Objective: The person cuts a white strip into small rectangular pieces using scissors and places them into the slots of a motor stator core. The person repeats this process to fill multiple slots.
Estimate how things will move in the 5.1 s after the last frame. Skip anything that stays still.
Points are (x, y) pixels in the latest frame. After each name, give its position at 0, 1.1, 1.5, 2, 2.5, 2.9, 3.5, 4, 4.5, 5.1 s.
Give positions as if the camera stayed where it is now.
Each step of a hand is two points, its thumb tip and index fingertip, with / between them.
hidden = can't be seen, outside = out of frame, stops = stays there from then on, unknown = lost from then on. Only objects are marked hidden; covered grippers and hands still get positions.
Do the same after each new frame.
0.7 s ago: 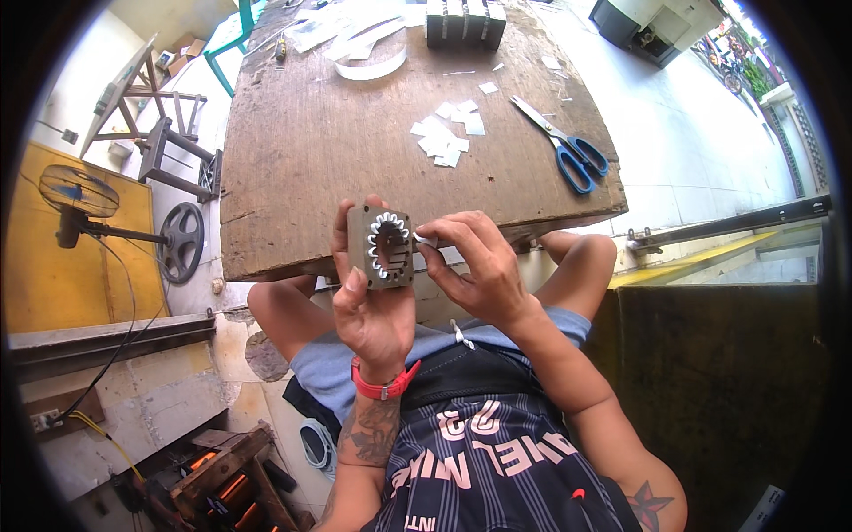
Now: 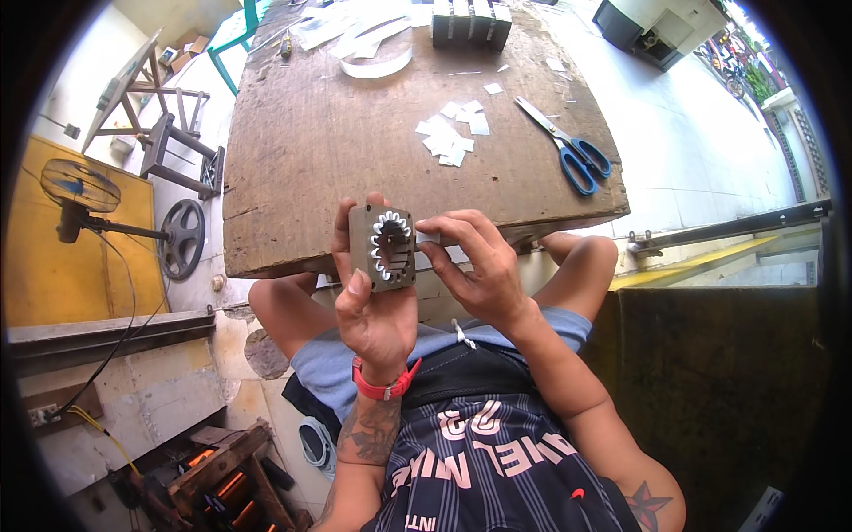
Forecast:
small white insulation piece: (427, 237) (415, 237) (404, 236) hidden hidden hidden hidden hidden hidden hidden
small white insulation piece: hidden hidden hidden (458, 158) (456, 202) (431, 239) (425, 245) (416, 240) (422, 239) hidden
left hand: (358, 278)/(343, 201) (355, 272)/(343, 203) (338, 263)/(338, 201) (326, 246)/(350, 197) (347, 253)/(351, 198) (343, 254)/(351, 202) (369, 264)/(367, 207) (364, 263)/(364, 208) (360, 263)/(358, 210) (321, 243)/(356, 200)
right hand: (426, 250)/(424, 224) (418, 275)/(420, 242) (412, 266)/(411, 237) (458, 162)/(463, 153) (461, 216)/(450, 184) (440, 262)/(427, 223) (430, 257)/(427, 238) (439, 256)/(421, 235) (427, 267)/(423, 238) (460, 218)/(465, 190)

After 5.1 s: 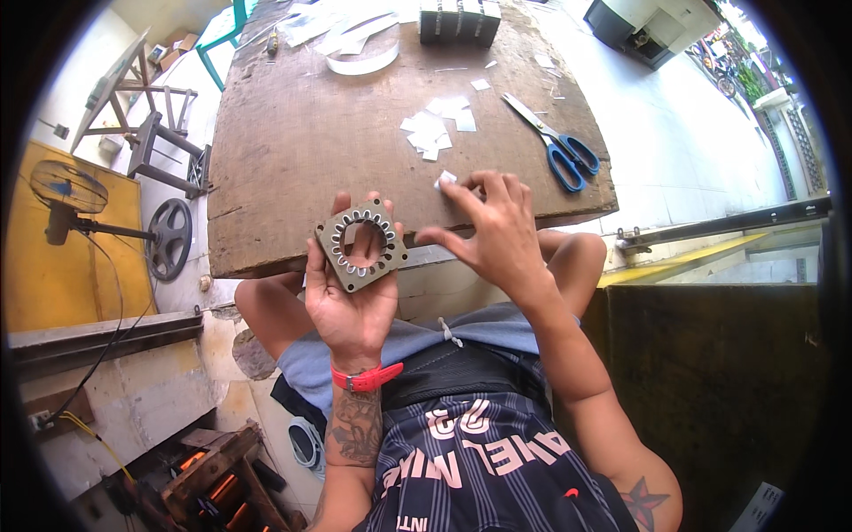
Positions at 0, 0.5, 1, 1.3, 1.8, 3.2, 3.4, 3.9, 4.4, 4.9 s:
square metal stator core: (362, 243) (359, 260) (371, 261) (365, 260) (352, 249) (377, 250) (373, 247) (352, 246) (364, 249) (372, 254)
small white insulation piece: (445, 180) (408, 252) (392, 252) (393, 250) hidden hidden hidden hidden hidden hidden
small white insulation piece: hidden hidden hidden hidden (442, 143) (400, 244) (400, 232) hidden hidden hidden
small white insulation piece: hidden hidden hidden hidden hidden (444, 150) (444, 150) (443, 148) (428, 235) (399, 248)
left hand: (305, 242)/(340, 198) (300, 265)/(331, 221) (319, 270)/(343, 219) (308, 270)/(336, 220) (289, 255)/(326, 205) (334, 264)/(340, 197) (325, 266)/(338, 197) (290, 254)/(331, 204) (315, 264)/(330, 201) (342, 279)/(336, 202)
right hand: (445, 215)/(451, 188) (411, 264)/(408, 237) (417, 266)/(399, 246) (404, 269)/(396, 238) (441, 152)/(445, 141) (418, 256)/(406, 240) (414, 256)/(402, 232) (430, 202)/(441, 160) (431, 246)/(430, 226) (411, 258)/(405, 239)

